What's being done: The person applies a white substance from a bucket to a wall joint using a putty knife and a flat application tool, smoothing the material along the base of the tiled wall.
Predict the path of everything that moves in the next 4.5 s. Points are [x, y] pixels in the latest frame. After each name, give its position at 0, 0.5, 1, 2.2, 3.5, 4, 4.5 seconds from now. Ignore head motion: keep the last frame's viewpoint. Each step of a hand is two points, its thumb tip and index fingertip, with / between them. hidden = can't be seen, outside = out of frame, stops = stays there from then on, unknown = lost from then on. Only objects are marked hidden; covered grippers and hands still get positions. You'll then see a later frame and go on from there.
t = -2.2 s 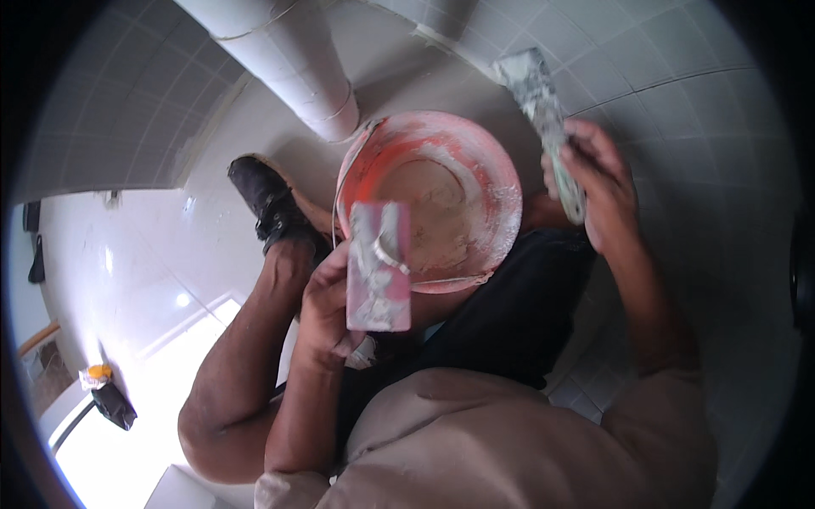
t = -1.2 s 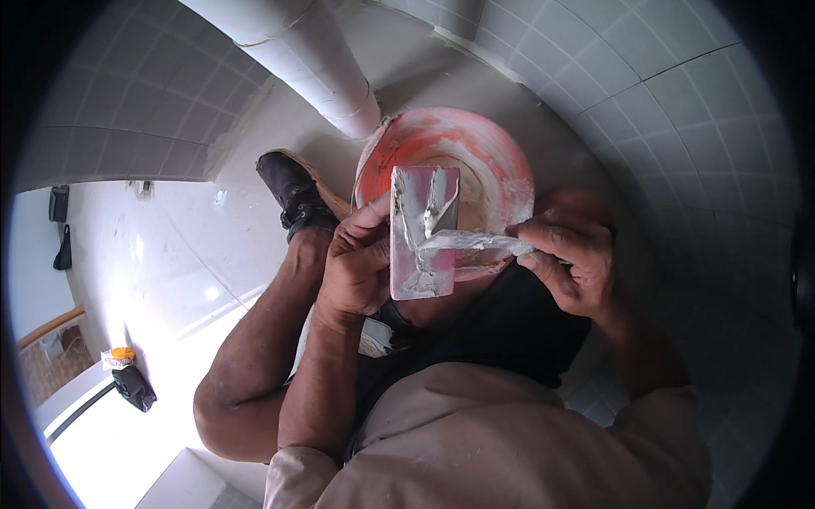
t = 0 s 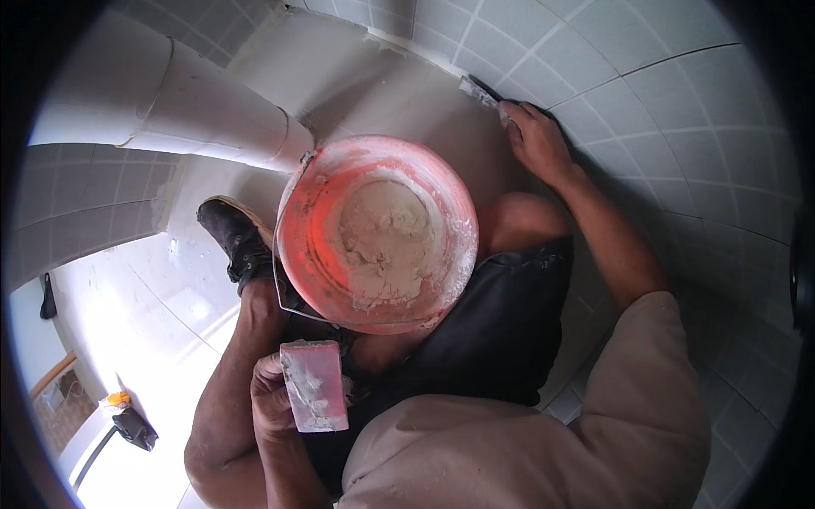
metal putty knife: [494, 104] [500, 95] [500, 97] [410, 180] [380, 240] [398, 254] [408, 264]
pink rectangular grout float: [315, 386] [311, 377] [309, 368] [316, 294] stops
left hand: [298, 392]/[306, 359] [291, 386]/[300, 352] [289, 379]/[300, 340] [311, 303]/[312, 282] [309, 313]/[311, 288] stops
right hand: [512, 122]/[506, 105] [518, 118]/[515, 103] [522, 120]/[517, 103] [419, 227]/[422, 218] [397, 231]/[397, 223] [407, 230]/[411, 228] [411, 236]/[415, 232]

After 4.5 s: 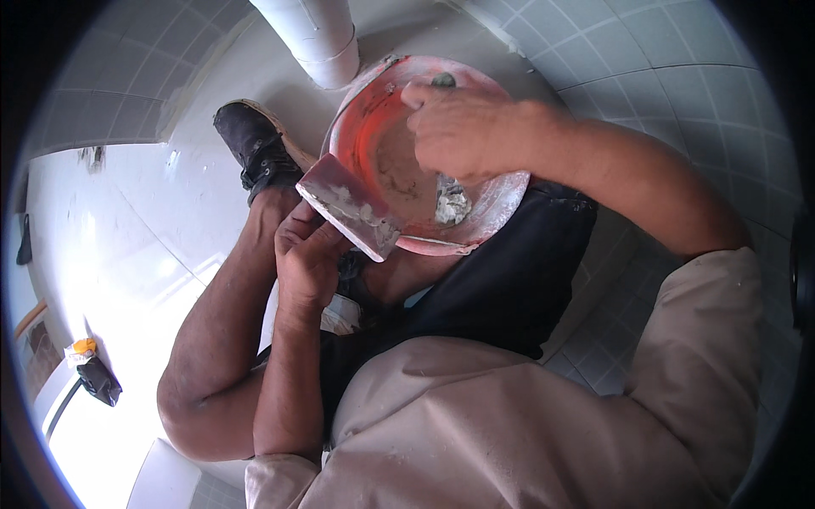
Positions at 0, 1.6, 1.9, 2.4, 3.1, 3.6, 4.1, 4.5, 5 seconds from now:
metal putty knife: [448, 191] [517, 214] [510, 205] [475, 173] [522, 170] [520, 171] [511, 171] [490, 179] [479, 5]
pink rectangular grout float: [349, 207] [328, 276] [420, 247] [432, 177] [377, 199] [389, 209] [399, 201] [415, 198] [360, 242]
left hand: [341, 220]/[344, 193] [331, 294]/[327, 256] [396, 273]/[400, 219] [405, 199]/[418, 123] [355, 214]/[371, 162] [361, 223]/[381, 164] [372, 218]/[393, 159] [392, 207]/[406, 156] [337, 244]/[350, 210]
right hand: [458, 162]/[460, 161] [532, 249]/[523, 225] [514, 242]/[527, 208] [514, 213]/[506, 176] [548, 204]/[532, 167] [550, 198]/[553, 167] [543, 196]/[544, 169] [528, 195]/[522, 172] [515, 50]/[499, 15]

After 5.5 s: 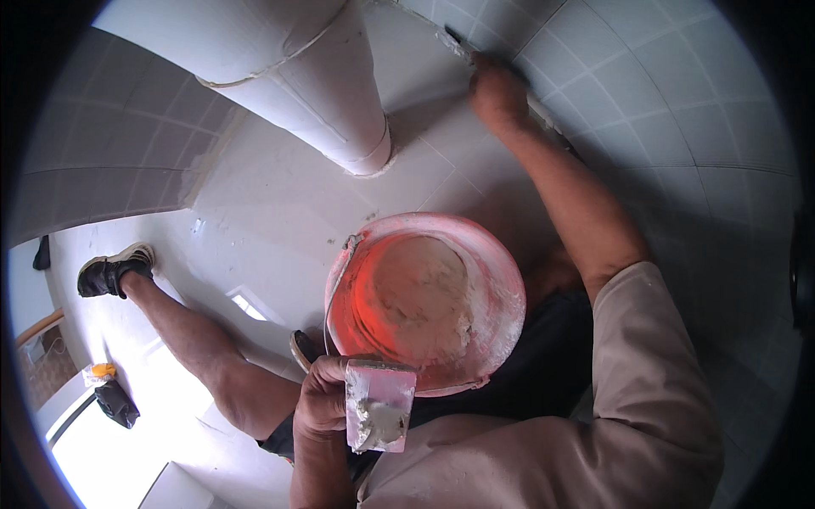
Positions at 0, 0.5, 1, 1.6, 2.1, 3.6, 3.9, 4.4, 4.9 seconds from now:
metal putty knife: [462, 50] [474, 48] [483, 57] [525, 288] [506, 288] [451, 33] [465, 46] [534, 143] [515, 305]
pink rectangular grout float: [379, 406] [366, 395] [365, 373] [404, 306] [436, 315] [363, 363] [368, 356] [401, 298] [413, 303]
left hand: [356, 409]/[370, 373] [340, 397]/[356, 360] [337, 383]/[351, 341] [384, 318]/[395, 263] [415, 320]/[426, 271] [334, 376]/[349, 333] [340, 372]/[354, 325] [380, 313]/[391, 258] [400, 315]/[404, 261]
right hand: [479, 75]/[477, 59] [490, 83]/[491, 56] [497, 82]/[498, 62] [573, 307]/[560, 274] [548, 302]/[535, 276] [465, 59]/[463, 41] [476, 72]/[476, 52] [568, 183]/[556, 152] [556, 326]/[545, 293]

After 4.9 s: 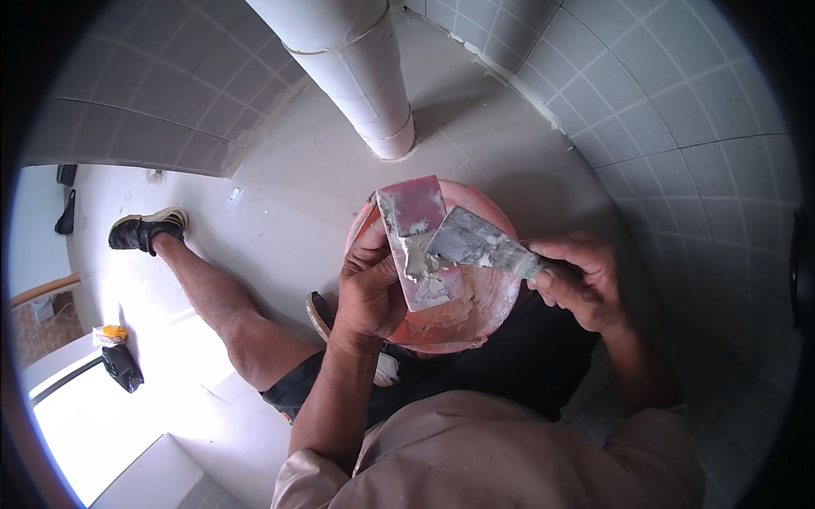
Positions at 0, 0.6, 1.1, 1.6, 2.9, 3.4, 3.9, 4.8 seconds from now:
metal putty knife: [507, 255] [505, 106] [458, 44] [464, 44] [501, 245] [486, 70] [485, 66] [494, 74]
pink rectangular grout float: [420, 243] [427, 282] [391, 296] [381, 288] [443, 258] [412, 281] [393, 280] [393, 290]
left hand: [408, 250]/[416, 209] [410, 290]/[427, 249] [363, 301]/[381, 266] [355, 294]/[373, 261] [426, 256]/[439, 220] [386, 287]/[407, 247] [367, 288]/[385, 248] [375, 293]/[390, 260]
right hand: [544, 274]/[534, 246] [536, 146]/[528, 115] [467, 64]/[465, 53] [473, 68]/[475, 52] [546, 256]/[534, 232] [496, 98]/[495, 80] [494, 89]/[495, 72] [500, 104]/[505, 81]

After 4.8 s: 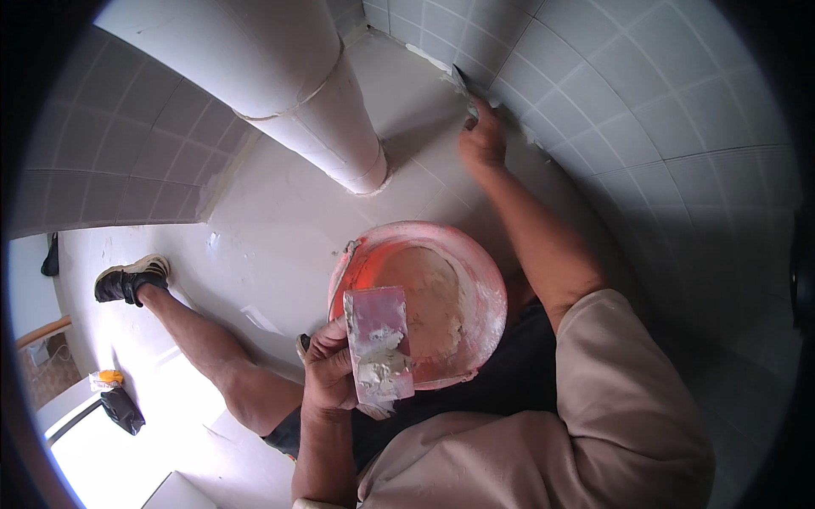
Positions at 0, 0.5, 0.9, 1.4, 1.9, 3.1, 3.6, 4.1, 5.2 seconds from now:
metal putty knife: [463, 89] [505, 248] [506, 250] [454, 86] [449, 75] [445, 75] [431, 73] [475, 108] [557, 179]
pink rectangular grout float: [379, 345] [398, 305] [415, 310] [377, 329] [382, 324] [369, 331] [346, 338] [357, 361] [355, 375]
left hand: [362, 350]/[373, 315] [380, 312]/[391, 271] [396, 315]/[408, 275] [360, 337]/[370, 297] [364, 337]/[366, 298] [345, 339]/[354, 307] [327, 350]/[331, 308] [331, 369]/[336, 334] [339, 385]/[343, 351]
right hand: [472, 121]/[475, 96] [544, 267]/[527, 234] [539, 269]/[530, 242] [471, 115]/[467, 95] [453, 104]/[450, 80] [458, 107]/[457, 86] [429, 101]/[434, 80] [473, 136]/[482, 113] [541, 198]/[554, 181]

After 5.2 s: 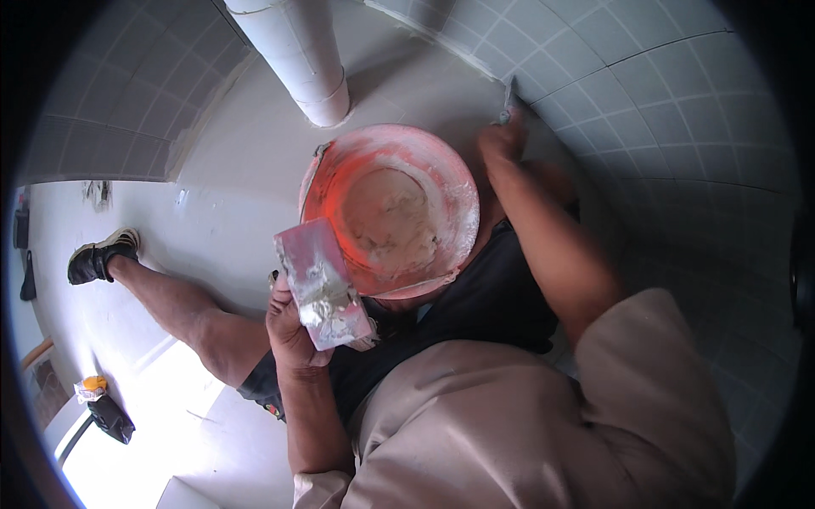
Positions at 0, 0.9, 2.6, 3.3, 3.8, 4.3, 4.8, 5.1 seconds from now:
metal putty knife: [507, 104] [486, 208] [534, 99] [511, 94] [520, 101] [498, 210] [479, 224] [493, 199]
pink rectangular grout float: [322, 284] [338, 254] [354, 303] [350, 311] [358, 295] [396, 213] [407, 218] [438, 213]
left hand: [306, 295]/[308, 260] [318, 263]/[326, 221] [331, 313]/[342, 267] [329, 318]/[334, 282] [337, 303]/[340, 267] [375, 222]/[382, 179] [388, 228]/[389, 181] [420, 224]/[426, 183]
right hand: [493, 122]/[504, 107] [523, 242]/[510, 203] [553, 123]/[553, 103] [524, 119]/[522, 101] [535, 124]/[534, 106] [538, 228]/[527, 197] [513, 237]/[502, 209] [530, 209]/[525, 183]

